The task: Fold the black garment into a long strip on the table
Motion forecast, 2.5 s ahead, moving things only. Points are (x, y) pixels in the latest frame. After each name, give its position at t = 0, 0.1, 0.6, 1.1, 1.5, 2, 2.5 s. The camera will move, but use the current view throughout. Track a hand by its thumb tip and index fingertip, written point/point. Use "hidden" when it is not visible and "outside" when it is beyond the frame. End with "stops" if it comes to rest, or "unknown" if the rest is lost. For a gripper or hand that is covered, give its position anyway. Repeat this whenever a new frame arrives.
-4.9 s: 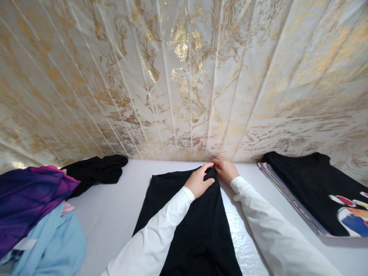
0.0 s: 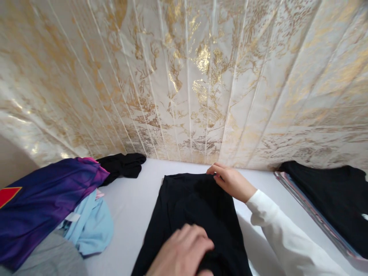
left hand: (199, 244)/(203, 230) (184, 219)/(189, 210) (180, 198)/(177, 199) (166, 197)/(173, 192) (167, 181)/(168, 179) (176, 176)/(176, 173) (182, 169)/(183, 169)
right hand: (218, 177)/(208, 176) (213, 181)/(203, 180) (217, 178)/(212, 179) (204, 193)/(197, 183) (193, 230)/(192, 199) (210, 227)/(208, 194) (224, 262)/(217, 214)

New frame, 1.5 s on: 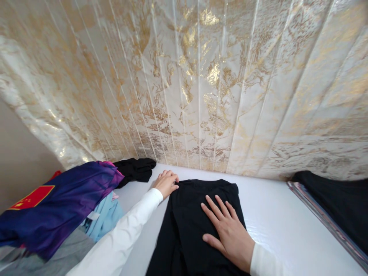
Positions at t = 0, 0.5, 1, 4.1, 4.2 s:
plain black T-shirt: (200, 228) (205, 225) (205, 225) (219, 239) (220, 236)
left hand: (177, 185)/(177, 184) (185, 181)/(186, 178) (191, 175)/(192, 174) unknown
right hand: (204, 235)/(201, 205) (221, 235)/(218, 201) (235, 273)/(227, 222) (269, 204)/(271, 201) (260, 198)/(263, 198)

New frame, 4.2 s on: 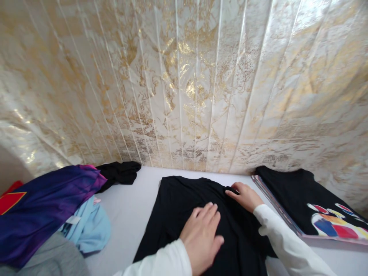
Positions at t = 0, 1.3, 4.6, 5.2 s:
plain black T-shirt: (198, 226) (202, 233) (205, 230) (188, 225)
left hand: (226, 241)/(221, 216) outside unknown
right hand: (229, 190)/(232, 190) (262, 268)/outside (260, 192)/(261, 194) (193, 185)/(193, 186)

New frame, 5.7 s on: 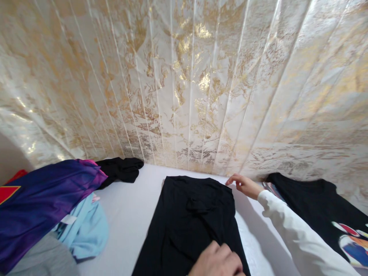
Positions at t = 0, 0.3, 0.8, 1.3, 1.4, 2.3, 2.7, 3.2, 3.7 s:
plain black T-shirt: (194, 226) (196, 224) (195, 224) (193, 224) (194, 223) (190, 221) stops
left hand: outside (199, 212)/(208, 208) (188, 218)/(195, 220) (191, 194)/(194, 198) (204, 191)/(201, 187) (180, 193)/(175, 195) (184, 200)/(180, 198) (181, 207)/(182, 197) (175, 206)/(173, 206)
right hand: (239, 188)/(229, 186) (228, 189)/(226, 190) (215, 183)/(216, 184) (222, 184)/(218, 183) (222, 184)/(217, 183) (196, 210)/(199, 208) (202, 228)/(200, 226) (203, 224)/(200, 200) (207, 196)/(208, 183)

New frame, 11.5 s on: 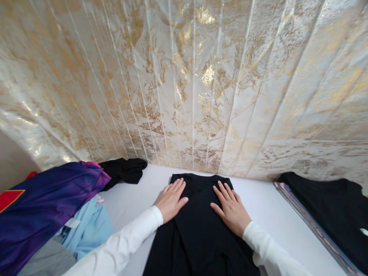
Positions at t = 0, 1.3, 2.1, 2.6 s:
left hand: (187, 199)/(188, 184) (202, 199)/(197, 181) (177, 212)/(182, 192) (185, 225)/(189, 203)
right hand: (211, 204)/(214, 188) (210, 180)/(206, 177) (209, 221)/(207, 196) (215, 232)/(215, 204)

